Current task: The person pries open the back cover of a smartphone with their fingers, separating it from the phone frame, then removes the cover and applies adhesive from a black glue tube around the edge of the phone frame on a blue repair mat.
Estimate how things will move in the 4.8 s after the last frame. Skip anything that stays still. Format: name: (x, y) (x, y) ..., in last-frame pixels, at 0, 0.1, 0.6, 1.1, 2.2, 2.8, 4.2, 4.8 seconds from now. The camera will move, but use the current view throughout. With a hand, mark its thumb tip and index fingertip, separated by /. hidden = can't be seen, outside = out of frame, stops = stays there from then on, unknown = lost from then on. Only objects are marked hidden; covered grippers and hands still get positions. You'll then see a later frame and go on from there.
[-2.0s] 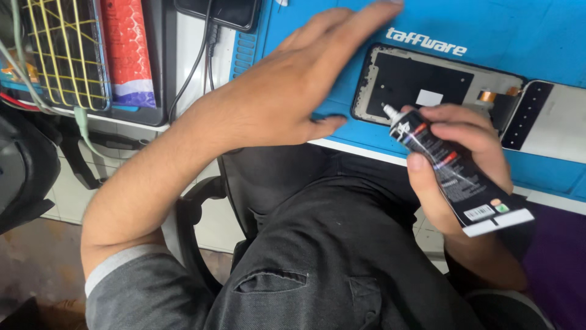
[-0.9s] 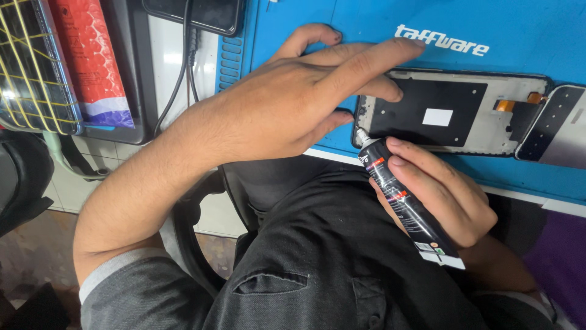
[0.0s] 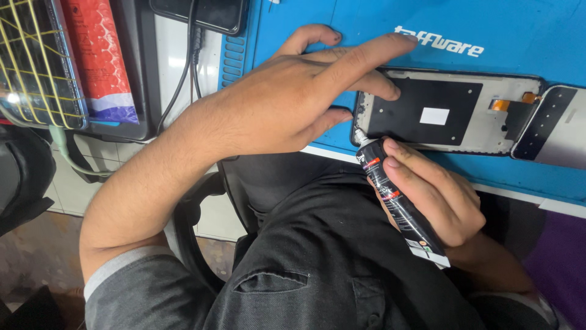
black glue tube with white nozzle: (397, 200) (396, 200) (396, 202) (398, 205) (440, 192) (442, 191) (253, 194) (245, 203)
left hand: (346, 118)/(408, 45) (346, 118)/(407, 45) (345, 119)/(405, 44) (345, 121)/(395, 45) (343, 118)/(396, 47) (342, 119)/(392, 49) (224, 180)/(225, 128) (225, 176)/(249, 147)
right hand: (376, 172)/(388, 157) (377, 172)/(389, 157) (382, 175)/(388, 160) (382, 176)/(387, 164) (391, 187)/(401, 152) (392, 187)/(401, 155) (380, 188)/(400, 119) (371, 188)/(365, 126)

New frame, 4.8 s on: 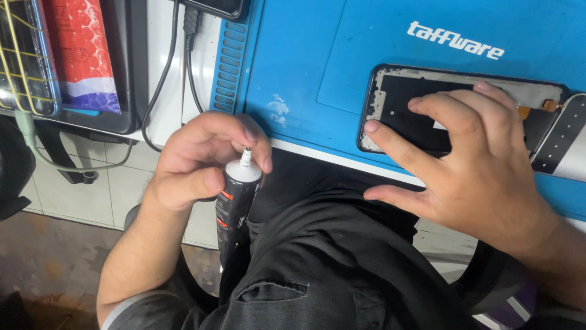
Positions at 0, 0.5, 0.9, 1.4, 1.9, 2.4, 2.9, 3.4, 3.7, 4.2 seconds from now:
black glue tube with white nozzle: (236, 209) (236, 207) (236, 207) (236, 205) (236, 206) (237, 205) (241, 204) (495, 252) (512, 94) (489, 117)
left hand: (215, 178)/(244, 147) (216, 182)/(246, 150) (218, 183)/(248, 151) (219, 181)/(249, 150) (218, 181)/(249, 151) (219, 182)/(250, 152) (227, 180)/(254, 147) (396, 215)/(375, 156) (335, 154)/(353, 72) (332, 156)/(374, 87)
right hand: (374, 199)/(370, 131) (375, 203)/(371, 139) (374, 206)/(370, 145) (377, 212)/(373, 152) (376, 209)/(372, 137) (374, 213)/(371, 146) (404, 242)/(397, 180) (438, 218)/(471, 160) (456, 123)/(463, 66) (420, 144)/(434, 88)

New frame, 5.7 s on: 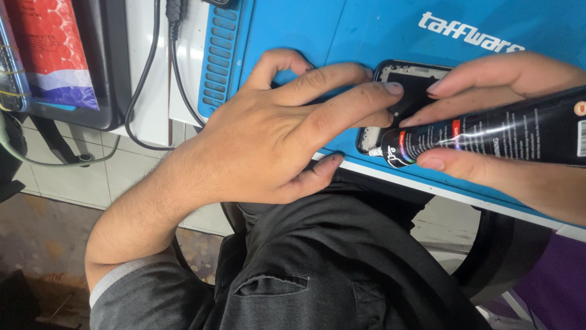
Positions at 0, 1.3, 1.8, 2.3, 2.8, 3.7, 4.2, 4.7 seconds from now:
black glue tube with white nozzle: (490, 134) (494, 137) (501, 143) (494, 140) (511, 142) (528, 147) (513, 145) (528, 148)
left hand: (327, 156)/(387, 93) (326, 157)/(388, 92) (327, 156)/(390, 93) (329, 158)/(388, 92) (330, 155)/(387, 91) (327, 154)/(378, 106) stops
right hand: (429, 154)/(437, 91) (437, 159)/(444, 92) (449, 161)/(454, 98) (436, 158)/(442, 94) (454, 158)/(462, 94) (470, 162)/(478, 98) (454, 161)/(462, 102) (469, 162)/(480, 101)

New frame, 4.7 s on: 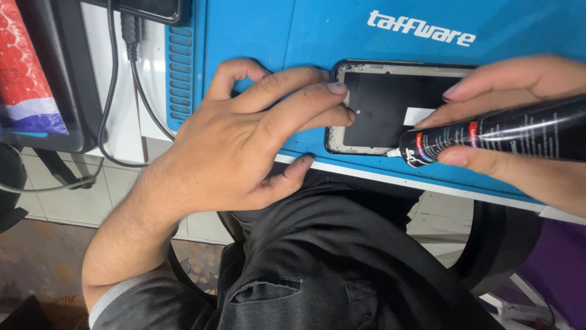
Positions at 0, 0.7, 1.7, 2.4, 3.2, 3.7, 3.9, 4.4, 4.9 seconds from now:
black glue tube with white nozzle: (499, 134) (519, 139) (537, 145) outside (568, 126) (536, 140) (533, 141) (542, 150) (539, 142)
left hand: (301, 158)/(342, 110) (305, 152)/(330, 87) (303, 155)/(322, 84) (385, 244)/(445, 193) (327, 163)/(344, 92) (329, 169)/(336, 82) (327, 166)/(334, 84) stops
right hand: (444, 152)/(448, 92) (470, 152)/(476, 94) (494, 164)/(497, 116) (550, 219)/(531, 162) (514, 141)/(536, 89) (492, 153)/(509, 99) (489, 156)/(503, 101) (499, 158)/(513, 101) (493, 153)/(505, 99)

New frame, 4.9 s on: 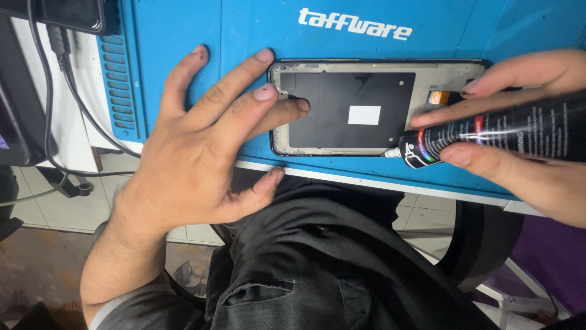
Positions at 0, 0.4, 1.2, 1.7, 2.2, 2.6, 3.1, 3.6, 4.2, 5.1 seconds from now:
black glue tube with white nozzle: (494, 134) (495, 140) (509, 156) (515, 161) (524, 161) (527, 161) (546, 132) (523, 215) (291, 273) (165, 211)
left hand: (282, 164)/(272, 83) (282, 164)/(272, 85) (284, 164)/(265, 80) (281, 165)/(261, 81) (278, 166)/(257, 80) (277, 166)/(255, 80) (269, 161)/(244, 89) (301, 234)/(344, 177) (228, 236)/(220, 164) (131, 203)/(138, 145)
right hand: (452, 147)/(459, 91) (451, 153)/(442, 117) (455, 172)/(434, 139) (471, 175)/(450, 144) (481, 177)/(465, 146) (480, 172)/(463, 143) (530, 156)/(500, 119) (465, 232)/(447, 159) (312, 227)/(321, 190) (325, 205)/(321, 146)

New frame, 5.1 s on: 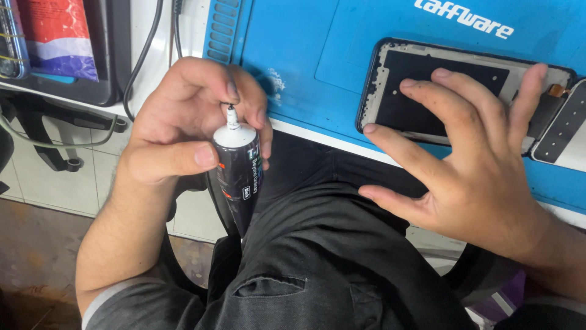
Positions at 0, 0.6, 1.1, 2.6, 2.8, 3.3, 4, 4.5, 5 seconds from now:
black glue tube with white nozzle: (239, 172) (187, 206) (190, 211) (198, 207) (196, 207) (192, 208) (185, 205) stops
left hand: (207, 159)/(224, 101) (148, 192)/(188, 159) (149, 203)/(190, 176) (157, 201)/(197, 173) (154, 200)/(195, 174) (150, 199)/(188, 172) (138, 196)/(177, 166) stops
right hand: (368, 196)/(376, 137) (379, 204)/(391, 142) (395, 202)/(409, 146) (404, 205)/(421, 152) (411, 201)/(432, 151) (429, 200)/(453, 154) (457, 200)/(478, 157) (466, 200)/(489, 159) (459, 201)/(476, 161)

